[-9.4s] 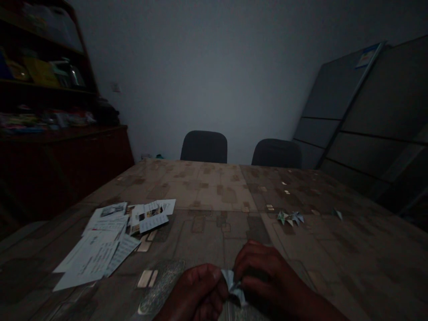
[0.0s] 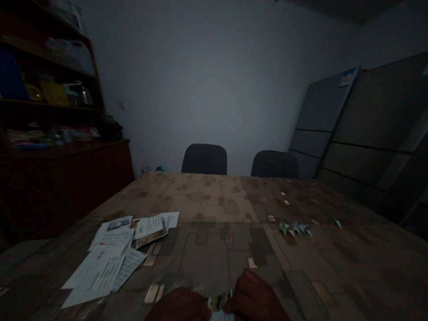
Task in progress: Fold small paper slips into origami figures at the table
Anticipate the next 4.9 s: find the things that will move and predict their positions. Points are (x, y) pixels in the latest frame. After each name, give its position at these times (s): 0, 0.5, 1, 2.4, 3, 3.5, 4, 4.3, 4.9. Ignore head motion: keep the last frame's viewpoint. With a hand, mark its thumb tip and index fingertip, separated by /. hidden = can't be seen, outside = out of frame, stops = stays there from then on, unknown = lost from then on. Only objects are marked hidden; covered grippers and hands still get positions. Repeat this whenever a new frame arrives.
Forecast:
right hand: (232, 312)/(228, 311) (225, 318)/(235, 319) outside (236, 313)/outside (234, 302)/(239, 307) (236, 297)/(238, 307) (235, 297)/(239, 305) (234, 297)/(238, 306) (234, 297)/(238, 301)

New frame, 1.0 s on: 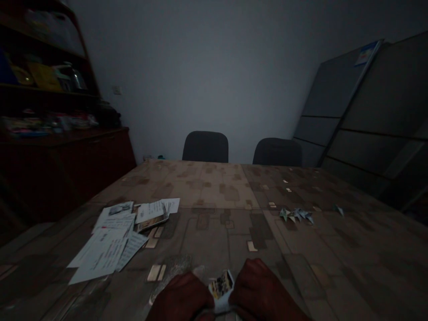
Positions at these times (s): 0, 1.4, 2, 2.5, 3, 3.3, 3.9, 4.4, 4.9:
dark patterned paper slip: (222, 291) (223, 286) (222, 285) (222, 286) (225, 285) (226, 283) (225, 281) (228, 282) (227, 284)
left hand: (212, 310)/(211, 310) (208, 298)/(209, 304) (205, 295)/(207, 300) (204, 295)/(211, 296) (207, 307)/(218, 300) (211, 307)/(222, 301) (214, 309)/(221, 299) (213, 304)/(222, 302) (213, 309)/(220, 301)
right hand: (229, 310)/(234, 304) (235, 291)/(235, 306) (233, 281)/(238, 285) (235, 276)/(238, 285) (234, 276)/(238, 283) (233, 276)/(237, 284) (234, 276)/(237, 280) (244, 288)/(237, 292) (249, 300)/(237, 292)

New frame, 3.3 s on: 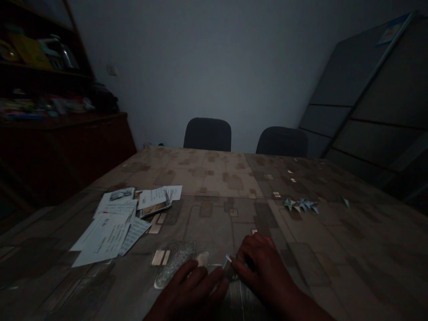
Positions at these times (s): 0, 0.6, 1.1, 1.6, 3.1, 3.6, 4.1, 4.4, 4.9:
left hand: (215, 290)/(225, 285) (217, 292)/(225, 283) (217, 288)/(225, 286) (218, 292)/(224, 285) (206, 302)/(214, 288) (197, 293)/(214, 284) (209, 296)/(216, 287) (204, 300)/(214, 291) (203, 303)/(214, 292)
right hand: (237, 261)/(241, 270) (237, 261)/(240, 266) (248, 274)/(242, 278) (252, 284)/(241, 277) (245, 272)/(246, 277) (246, 272)/(245, 276) (238, 271)/(234, 266) (233, 269)/(234, 272) (232, 268)/(236, 274)

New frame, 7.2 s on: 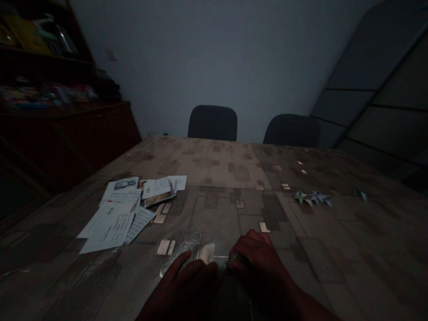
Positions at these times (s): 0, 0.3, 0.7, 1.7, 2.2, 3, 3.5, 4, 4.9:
dark patterned paper slip: (227, 265) (230, 261) (238, 260) (238, 262) (240, 259) (236, 260) (238, 261) (238, 253) (232, 277)
left hand: (213, 295)/(219, 280) (211, 292)/(220, 281) (218, 280)/(226, 273) (224, 294)/(229, 284) (234, 282)/(240, 272) (213, 292)/(220, 273) (213, 297)/(216, 273) (225, 255)/(226, 266) (217, 267)/(222, 278)
right hand: (228, 262)/(234, 267) (235, 258)/(234, 249) (248, 246)/(243, 247) (264, 278)/(253, 276) (265, 277)/(254, 277) (253, 280)/(245, 279) (276, 280)/(262, 279) (250, 274)/(244, 268) (254, 264)/(251, 274)

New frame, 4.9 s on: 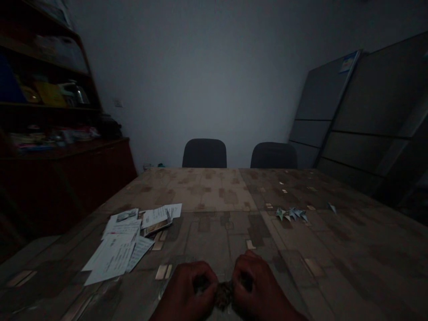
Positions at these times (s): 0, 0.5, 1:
dark patterned paper slip: (223, 295) (228, 278) (228, 298)
left hand: (210, 287)/(214, 297) (204, 276)/(204, 283) unknown
right hand: (242, 281)/(239, 289) (258, 254)/(256, 262) (239, 289)/(235, 294)

